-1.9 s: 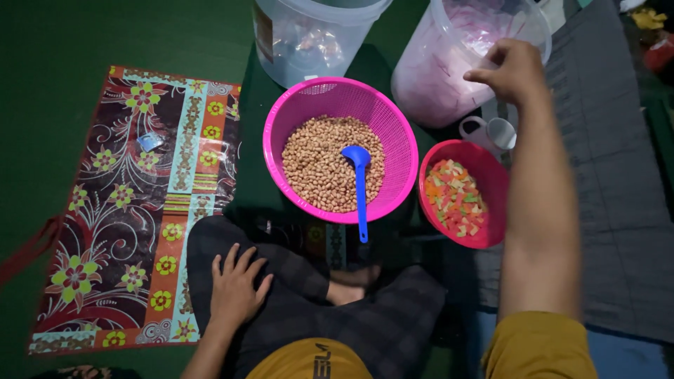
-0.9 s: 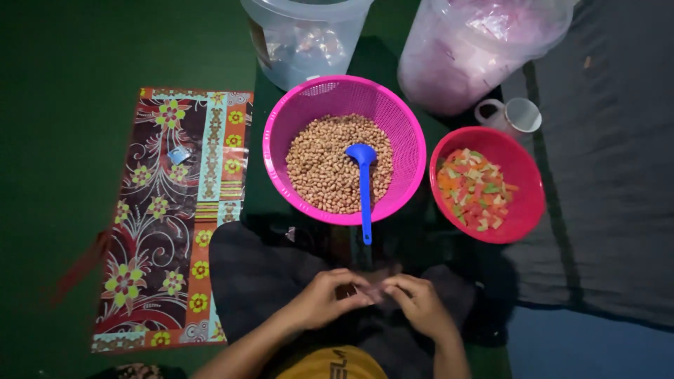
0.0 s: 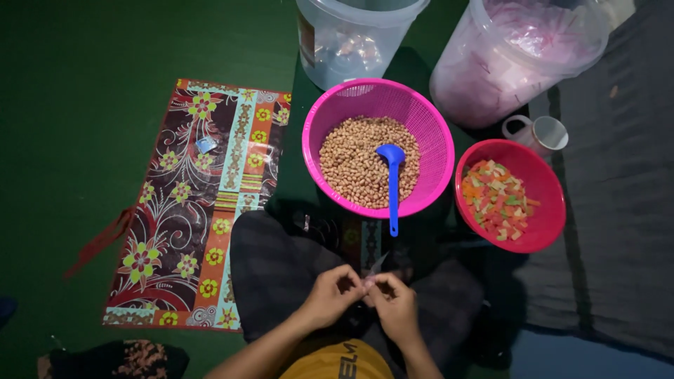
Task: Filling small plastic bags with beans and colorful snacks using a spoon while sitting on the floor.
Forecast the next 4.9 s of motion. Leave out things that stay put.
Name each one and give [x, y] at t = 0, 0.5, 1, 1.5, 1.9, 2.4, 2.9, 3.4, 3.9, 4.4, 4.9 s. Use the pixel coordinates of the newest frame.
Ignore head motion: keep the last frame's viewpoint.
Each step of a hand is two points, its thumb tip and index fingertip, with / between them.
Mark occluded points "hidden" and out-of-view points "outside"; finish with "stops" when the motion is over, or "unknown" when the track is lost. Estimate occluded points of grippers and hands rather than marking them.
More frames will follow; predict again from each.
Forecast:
blue plastic spoon: [394, 185] [394, 185] [394, 185] [394, 185] [398, 175] [418, 170] [398, 161] [400, 165] [399, 183] stops
small clear plastic bag: [372, 276] [361, 273] [366, 277] [369, 254] [351, 173] [348, 154] [355, 156] [351, 150] [361, 159] [385, 222] [385, 231]
left hand: [368, 286]/[359, 290] [352, 266]/[349, 268] [357, 282]/[368, 270] [356, 271]/[363, 258] [335, 188]/[342, 181] [347, 158]/[343, 160] [351, 156]/[347, 158] [346, 153]/[346, 153] [369, 152]/[362, 154] [379, 219]/[387, 199] [383, 224]/[385, 222]
right hand: [368, 284]/[368, 284] [368, 273]/[371, 282] [374, 274]/[381, 286] [390, 247]/[405, 237] [398, 205]/[395, 190] [452, 187]/[444, 179] [440, 201]/[436, 187] [414, 212]/[412, 196] [421, 212]/[418, 187] [394, 225]/[397, 219] [390, 224]/[391, 223]

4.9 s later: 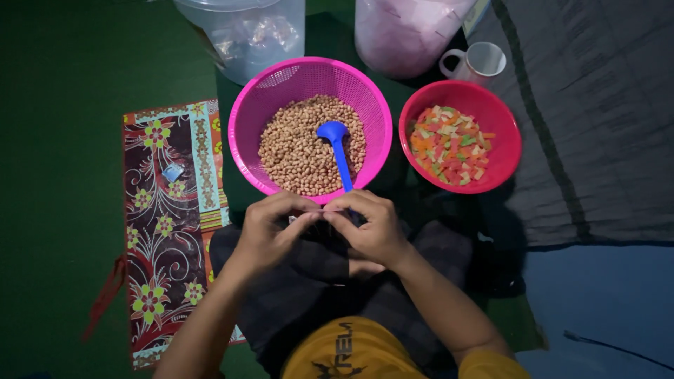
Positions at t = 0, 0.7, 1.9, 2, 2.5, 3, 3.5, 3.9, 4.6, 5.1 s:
small clear plastic bag: hidden hidden hidden hidden hidden hidden [425, 14] [358, 255] [351, 256] [358, 251]
left hand: [318, 215]/[319, 212] [308, 238]/[304, 216] [270, 277]/[264, 262] [270, 278]/[264, 262] [270, 275]/[265, 260] [270, 272]/[265, 258] [274, 272]/[268, 257] [346, 275]/[345, 255] [335, 257]/[335, 253] [345, 256]/[344, 256]
right hand: [325, 213]/[325, 212] [329, 207]/[327, 207] [325, 79]/[319, 74] [331, 108]/[325, 106] [406, 21]/outside outside/[414, 1] [422, 23]/[440, 23] [383, 254]/[393, 259] [365, 252]/[374, 254] [361, 263]/[373, 255]

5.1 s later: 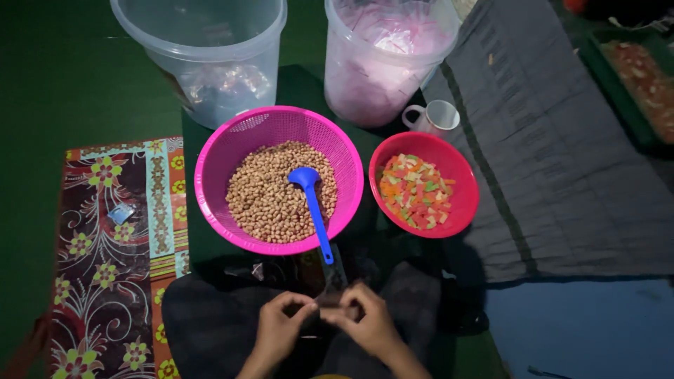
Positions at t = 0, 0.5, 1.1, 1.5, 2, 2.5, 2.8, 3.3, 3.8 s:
small clear plastic bag: [330, 300] [321, 323] [323, 318] [323, 318] [323, 315] [329, 329] [323, 317] [229, 253] [234, 216]
left hand: [315, 307]/[314, 306] [322, 318]/[320, 320] [318, 314]/[319, 314] [323, 312]/[322, 314] [316, 320]/[325, 313] [320, 353]/[330, 340] [313, 336]/[314, 330] [228, 266]/[227, 262] [234, 222]/[232, 216]
right hand: [333, 314]/[345, 305] [320, 316]/[324, 313] [319, 315]/[331, 314] [323, 310]/[327, 311] [330, 311]/[332, 315] [344, 330]/[343, 332] [337, 314]/[341, 318] [315, 262]/[322, 231] [315, 223]/[311, 212]

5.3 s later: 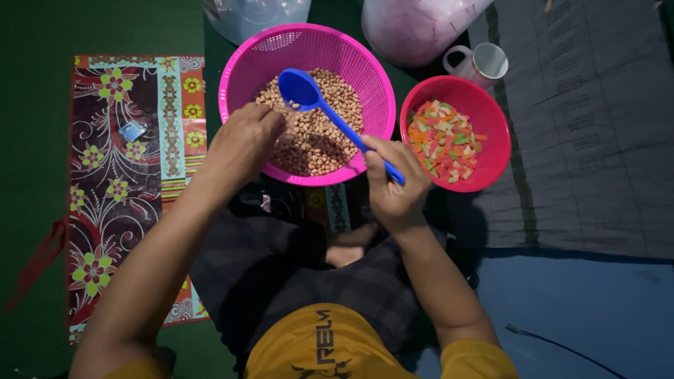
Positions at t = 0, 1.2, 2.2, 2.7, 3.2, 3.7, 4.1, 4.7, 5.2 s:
blue plastic spoon: [337, 121] [333, 150] stops
small clear plastic bag: [284, 135] [331, 214] [324, 244] [320, 237] [323, 245] [350, 240] [343, 238] [417, 173] [448, 76]
left hand: [279, 130]/[280, 125] [327, 222]/[327, 200] [319, 239]/[321, 233] [315, 234]/[316, 229] [315, 244]/[318, 236] [247, 230]/[261, 211] [270, 226]/[272, 211] [312, 252]/[320, 240] [317, 241]/[322, 233]
right hand: [369, 152]/[363, 139] [344, 219]/[344, 215] [327, 233]/[330, 234] [323, 229]/[324, 227] [325, 245]/[329, 244] [359, 233]/[360, 235] [360, 248]/[359, 246] [445, 168]/[448, 168] [490, 66]/[487, 70]

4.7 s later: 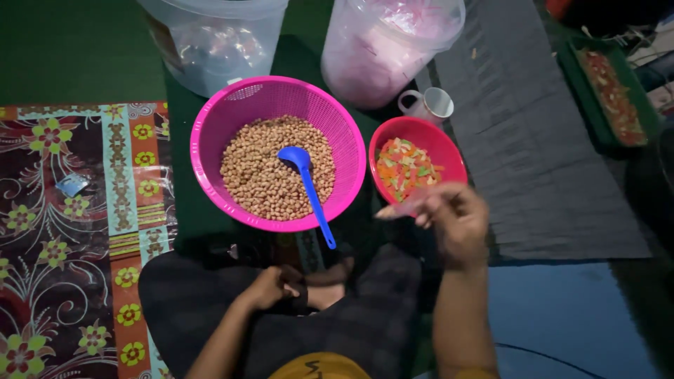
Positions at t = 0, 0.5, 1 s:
small clear plastic bag: [403, 207] [419, 119] [311, 20]
left hand: [295, 295]/[302, 280] [299, 282]/[303, 273] [299, 276]/[305, 270]
right hand: [429, 200]/[430, 200] [454, 111]/[452, 114] [334, 3]/[338, 9]

